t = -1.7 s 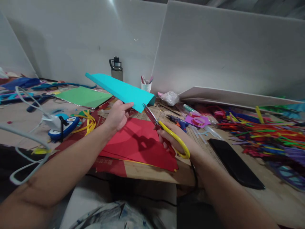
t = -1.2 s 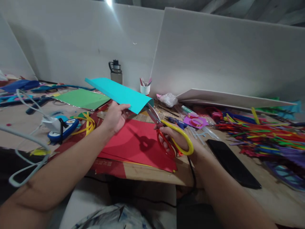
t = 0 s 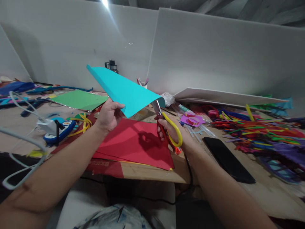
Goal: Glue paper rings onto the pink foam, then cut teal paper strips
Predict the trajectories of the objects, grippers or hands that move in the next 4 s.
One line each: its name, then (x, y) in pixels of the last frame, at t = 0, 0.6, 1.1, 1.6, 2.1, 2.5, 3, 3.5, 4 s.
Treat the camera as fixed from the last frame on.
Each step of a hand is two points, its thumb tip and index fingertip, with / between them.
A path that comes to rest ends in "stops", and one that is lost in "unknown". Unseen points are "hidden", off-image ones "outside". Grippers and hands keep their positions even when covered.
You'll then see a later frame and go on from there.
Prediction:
teal paper sheet: (126, 91) (124, 103) (128, 98) (126, 98) (131, 100) (127, 101) stops
scissors with yellow and red handles: (165, 123) (163, 133) (165, 126) (162, 133) (161, 137) (161, 138) (153, 136) stops
left hand: (125, 106)/(122, 96) (123, 113)/(122, 105) (128, 112)/(125, 103) (123, 106)/(121, 103) (130, 113)/(125, 109) (127, 116)/(122, 112) (129, 116)/(125, 113) stops
right hand: (158, 120)/(157, 120) (156, 134)/(159, 138) (156, 123)/(157, 124) (156, 138)/(156, 138) (153, 139)/(153, 142) (155, 140)/(154, 142) (147, 138)/(146, 142) (145, 137)/(144, 141) (145, 138)/(144, 140)

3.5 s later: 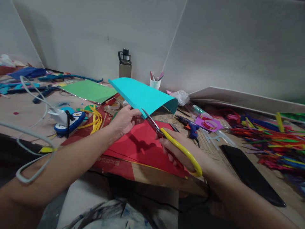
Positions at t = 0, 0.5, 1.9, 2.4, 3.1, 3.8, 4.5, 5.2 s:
left hand: (144, 113)/(139, 109) (145, 114)/(140, 110) (147, 116)/(145, 113) (148, 116)/(145, 113) (149, 117)/(146, 114) (145, 112)/(144, 110) (148, 115)/(146, 112) (148, 115)/(146, 112)

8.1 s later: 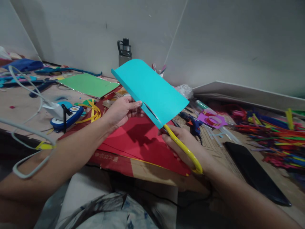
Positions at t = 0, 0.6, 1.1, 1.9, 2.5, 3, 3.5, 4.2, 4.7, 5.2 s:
teal paper sheet: (150, 91) (148, 91) (140, 92) (137, 90) (139, 91) (152, 90) (152, 91) (147, 100) (149, 105) (146, 113)
scissors with yellow and red handles: (171, 135) (170, 133) (175, 137) (162, 134) (167, 137) stops
left hand: (144, 102)/(143, 104) (139, 98)/(139, 99) (133, 92)/(131, 93) (129, 90)/(129, 91) (132, 93)/(132, 94) (135, 101)/(134, 100) (135, 101)/(133, 101) (133, 100)/(132, 98) (135, 106)/(132, 105) (128, 111)/(126, 110)
right hand: (163, 135)/(159, 138) (163, 135)/(160, 138) (167, 138)/(167, 141) (164, 137)/(161, 130) (172, 90)/(165, 95) (173, 82)/(172, 78) (171, 85)/(170, 83) (168, 97)/(169, 94) (176, 96)/(182, 94) unknown

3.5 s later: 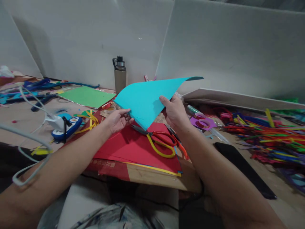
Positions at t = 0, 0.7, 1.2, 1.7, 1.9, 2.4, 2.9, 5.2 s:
teal paper sheet: (147, 100) (142, 108) (145, 112) (142, 119) (142, 126) (140, 134) stops
white and red paper cup with pens: (146, 89) (146, 89) (146, 89) (146, 89) (146, 89) (146, 89) (134, 78) (144, 81)
left hand: (130, 110)/(128, 110) (129, 109)/(127, 108) (130, 115)/(128, 114) (124, 120)/(122, 119) (126, 126)/(124, 129) (126, 126)/(116, 140) (125, 125)/(115, 139) (135, 92)/(136, 94)
right hand: (159, 96)/(159, 93) (158, 105)/(160, 102) (166, 104)/(171, 102) unknown

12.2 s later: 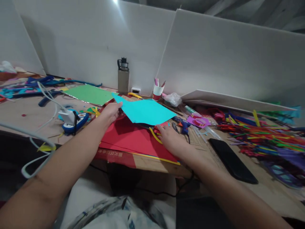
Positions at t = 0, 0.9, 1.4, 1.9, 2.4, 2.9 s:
scissors with yellow and red handles: (156, 134) (175, 132) (157, 127) (157, 132) stops
left hand: (123, 103)/(124, 103) (123, 106)/(124, 109) (126, 101)/(127, 102) (127, 100)/(128, 103) (130, 102)/(128, 106) (133, 105)/(131, 108)
right hand: (159, 135)/(157, 128) (166, 137)/(161, 137) (149, 128)/(148, 133) (148, 131)/(152, 141) (148, 132)/(151, 139) (152, 135)/(154, 141)

